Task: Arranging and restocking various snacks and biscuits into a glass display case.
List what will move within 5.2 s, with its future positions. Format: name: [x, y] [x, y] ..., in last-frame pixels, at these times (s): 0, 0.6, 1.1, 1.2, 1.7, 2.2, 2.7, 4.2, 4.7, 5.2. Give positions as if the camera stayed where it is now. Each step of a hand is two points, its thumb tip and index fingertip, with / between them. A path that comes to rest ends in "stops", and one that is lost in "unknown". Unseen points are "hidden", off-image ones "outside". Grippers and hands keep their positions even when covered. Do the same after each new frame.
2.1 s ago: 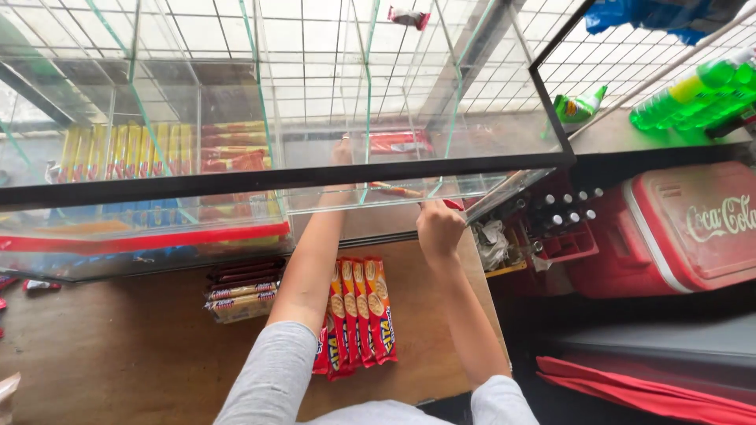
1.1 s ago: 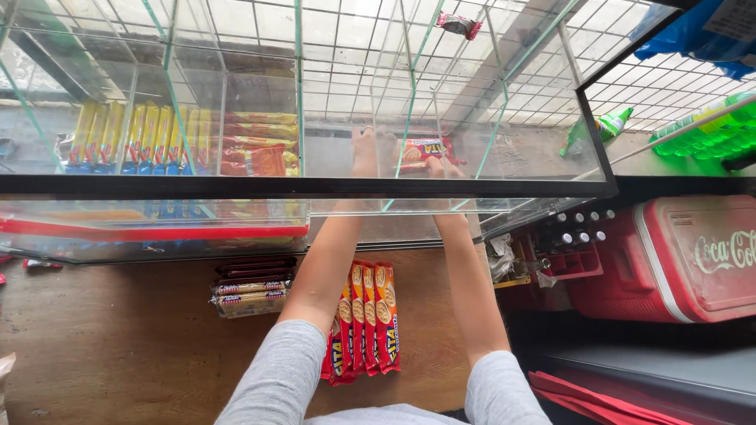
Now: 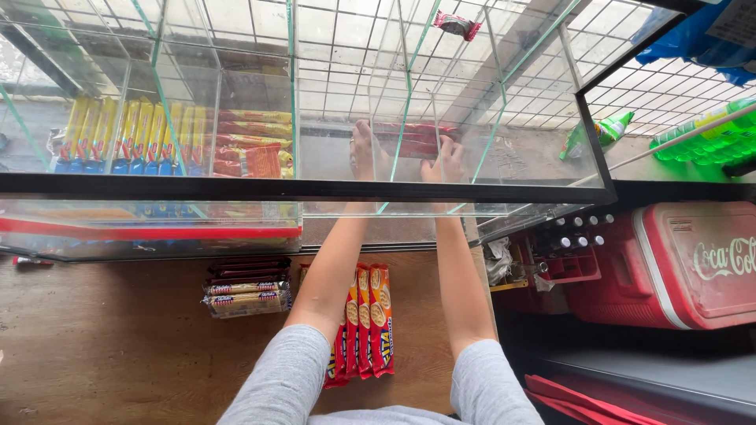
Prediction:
red-orange Fita biscuit pack: [411, 145] [410, 168] [410, 168] [410, 168] [410, 168] [410, 168] [410, 168] hidden hidden hidden
red-orange Fita biscuit pack: [382, 320] [382, 320] [381, 330] [393, 319] [419, 298] [417, 234] [427, 179] [403, 122] [406, 130] [410, 140]
left hand: [375, 143]/[368, 127] [384, 146]/[370, 129] [384, 289]/[387, 271] [375, 297]/[378, 279] [389, 320]/[383, 319] [358, 235]/[374, 214] [388, 163]/[384, 146] [375, 116]/[366, 112] [372, 136]/[368, 113] [378, 139]/[360, 108]
right hand: [425, 162]/[443, 137] [414, 217]/[434, 192] [376, 320]/[395, 288] [395, 309]/[396, 290] [414, 312]/[412, 313] [421, 241]/[413, 234] [420, 192]/[415, 184] [417, 131]/[408, 127] [420, 130]/[416, 111] [420, 163]/[455, 139]

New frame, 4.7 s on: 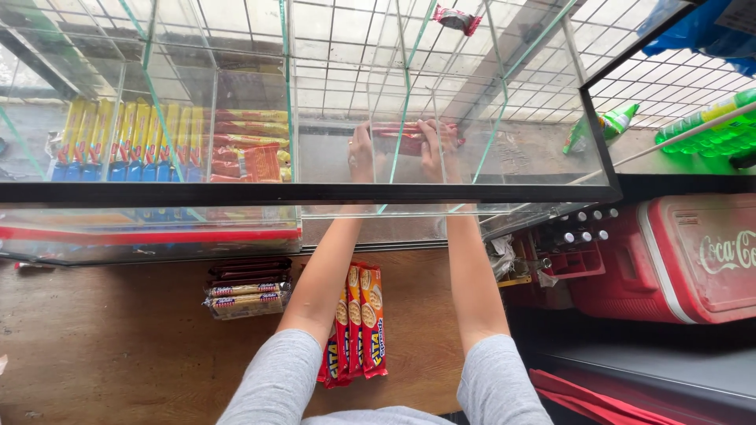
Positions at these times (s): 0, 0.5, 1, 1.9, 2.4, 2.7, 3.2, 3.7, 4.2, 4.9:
red-orange Fita biscuit pack: [372, 321] [372, 321] [372, 321] [372, 321] [394, 300] [408, 299] [407, 311] [397, 218] [411, 165] [406, 183]
red-orange Fita biscuit pack: [354, 322] [354, 322] [354, 322] [354, 322] [354, 322] [385, 289] [384, 310] [348, 317] [336, 323] [342, 276]
left hand: [377, 148]/[371, 126] [383, 151]/[364, 121] [389, 153]/[369, 123] [394, 292]/[408, 279] [338, 319]/[344, 304] [363, 311]/[370, 298] [373, 321]/[372, 274] [325, 330]/[319, 291] [297, 331]/[290, 298] [316, 301]/[303, 302]
right hand: [424, 142]/[420, 123] [425, 174]/[460, 150] [418, 172]/[448, 148] [396, 304]/[400, 279] [378, 356]/[396, 301] [393, 325]/[418, 290] [406, 356]/[405, 322] [427, 228]/[414, 217] [426, 168]/[423, 149] [405, 249]/[410, 230]

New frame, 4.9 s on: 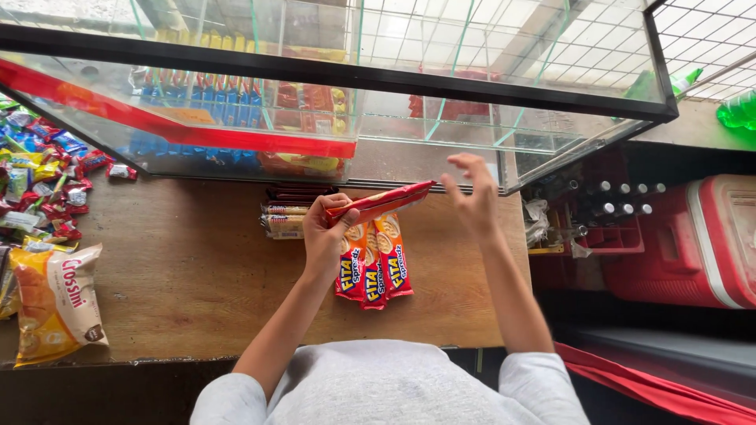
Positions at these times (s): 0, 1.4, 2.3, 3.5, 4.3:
red-orange Fita biscuit pack: [378, 203] [451, 118] [452, 114] hidden hidden
red-orange Fita biscuit pack: [393, 253] [393, 253] [383, 250] [453, 133] [447, 125]
red-orange Fita biscuit pack: [352, 257] [352, 257] [352, 257] [352, 257] [351, 280]
left hand: [357, 210]/[345, 210] [405, 291]/[407, 252] [403, 242]/[379, 204] [366, 239]/[360, 232] [366, 261]/[343, 242]
right hand: [443, 176]/[450, 158] [465, 119]/[462, 110] [407, 245]/[407, 234] [469, 133]/[449, 126] [418, 167]/[421, 161]

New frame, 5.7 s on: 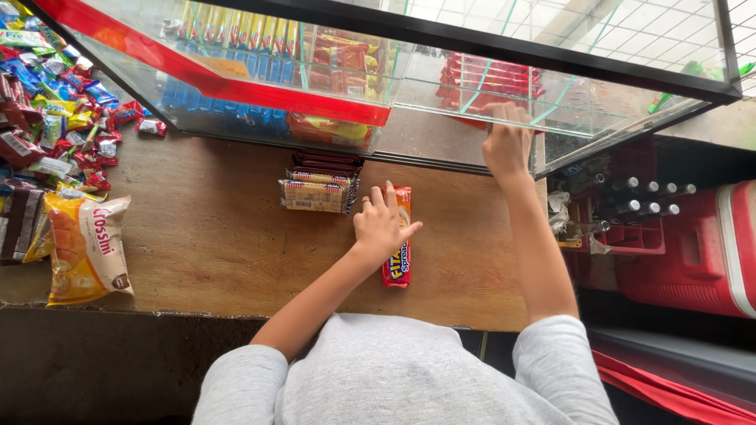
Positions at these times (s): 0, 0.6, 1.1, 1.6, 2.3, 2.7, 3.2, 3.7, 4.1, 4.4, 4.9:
red-orange Fita biscuit pack: [490, 122] [472, 110] stops
red-orange Fita biscuit pack: [398, 236] [394, 223] [412, 213] [387, 231] [258, 299] [73, 423] outside outside [209, 402] [385, 284] [462, 185]
left hand: [418, 227]/[386, 183] [411, 220]/[390, 178] [403, 186]/[400, 179] [384, 193]/[379, 170] [310, 225]/[277, 189] [214, 280]/[196, 263] [100, 343]/[83, 353] [191, 318]/[176, 309] [266, 277]/[248, 291] [334, 236]/[327, 245] [367, 202]/[367, 202]
right hand: [494, 122]/[486, 115] [481, 119]/[489, 109] [440, 202]/[430, 198] [412, 226]/[407, 211] [344, 260]/[342, 236] [269, 288]/[255, 272] [219, 317]/[209, 298] [309, 287]/[310, 284] [391, 266]/[402, 279] [453, 235]/[463, 245] [461, 174]/[461, 168]

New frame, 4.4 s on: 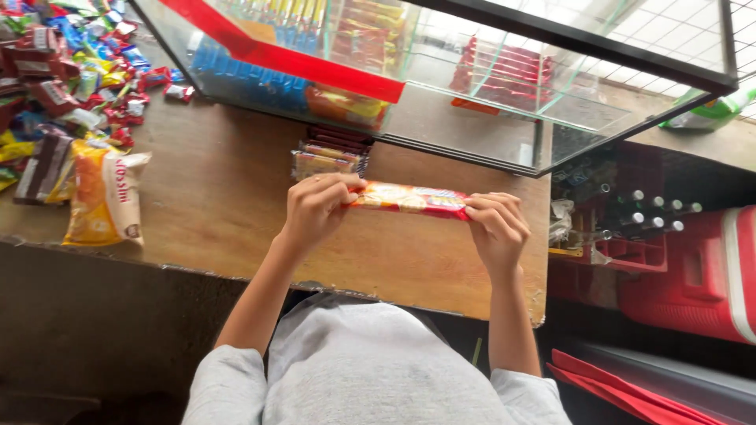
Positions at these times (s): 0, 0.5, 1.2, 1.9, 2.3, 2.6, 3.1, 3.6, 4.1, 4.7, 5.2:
red-orange Fita biscuit pack: [410, 199] [479, 148] [491, 104] [499, 100] stops
bunch of dark brown snack packets: [339, 138] [339, 138] [339, 138] [339, 138] [339, 138] [339, 138] [340, 138] [348, 147] [345, 149] [386, 189] [403, 191]
dark brown snack packet: [334, 146] [334, 146] [334, 146] [334, 146] [334, 146] [334, 146] [336, 147] [344, 156] [342, 160] [381, 199] [397, 205]
dark brown snack packet: hidden hidden hidden hidden hidden hidden [333, 151] [342, 160] [340, 164] [377, 203] [394, 209]
bunch of beige cracker packets: [325, 164] [325, 164] [325, 164] [325, 164] [325, 164] [325, 164] [331, 168] [340, 176] [338, 179] [372, 217] [388, 225]
left hand: [348, 194]/[341, 201] [382, 170]/[382, 169] [305, 164]/[308, 163] [284, 163]/[286, 162] [287, 164]/[284, 157] [309, 168]/[288, 141] [333, 170]/[314, 128] [342, 180]/[323, 138] [341, 186]/[313, 129] [371, 221]/[364, 170] [386, 228]/[384, 184]
right hand: [465, 203]/[474, 213] [475, 153]/[477, 147] [495, 117]/[495, 103] [466, 89]/[448, 50] [458, 81]/[447, 52] [455, 88]/[430, 50] [395, 161]/[389, 142] [383, 166]/[371, 137] [377, 170]/[366, 148] [393, 195]/[390, 187] [410, 201]/[405, 184]

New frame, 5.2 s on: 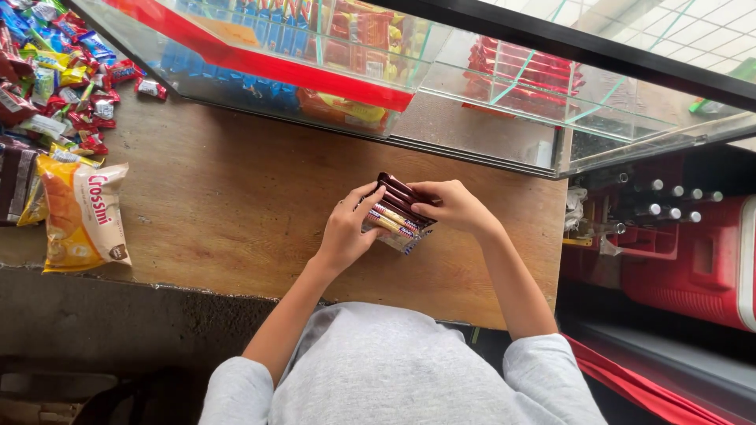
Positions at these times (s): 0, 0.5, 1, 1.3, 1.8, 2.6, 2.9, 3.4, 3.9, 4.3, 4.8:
bunch of dark brown snack packets: [405, 195] [406, 175] [454, 34] outside [458, 5] [458, 5] [458, 5] [458, 5] [458, 5] [458, 5] hidden
dark brown snack packet: [399, 205] [407, 211] [408, 208] [405, 202] [405, 205] [401, 198] [438, 151] [459, 47] [447, 33] stops
dark brown snack packet: [396, 213] [405, 218] [404, 214] [402, 209] [402, 212] [398, 211] [402, 230] [403, 219] [405, 215] [402, 209] [436, 110]
left hand: [388, 233]/[384, 187] [387, 237]/[401, 205] [387, 235]/[396, 203] [386, 231]/[392, 198] [387, 234]/[392, 198] [386, 243]/[388, 197] [384, 249]/[391, 221] [385, 243]/[390, 215] [385, 233]/[392, 209] [389, 227]/[396, 208] [382, 224]/[394, 217]
right hand: [414, 204]/[408, 183] [419, 181]/[419, 163] [453, 52]/[445, 25] [446, 20]/outside [419, 44]/[425, 42] [408, 204]/[403, 201] [448, 139]/[438, 146] [464, 22]/[454, 8] [422, 125]/[420, 117] [414, 222]/[401, 206] [461, 111]/[458, 99]

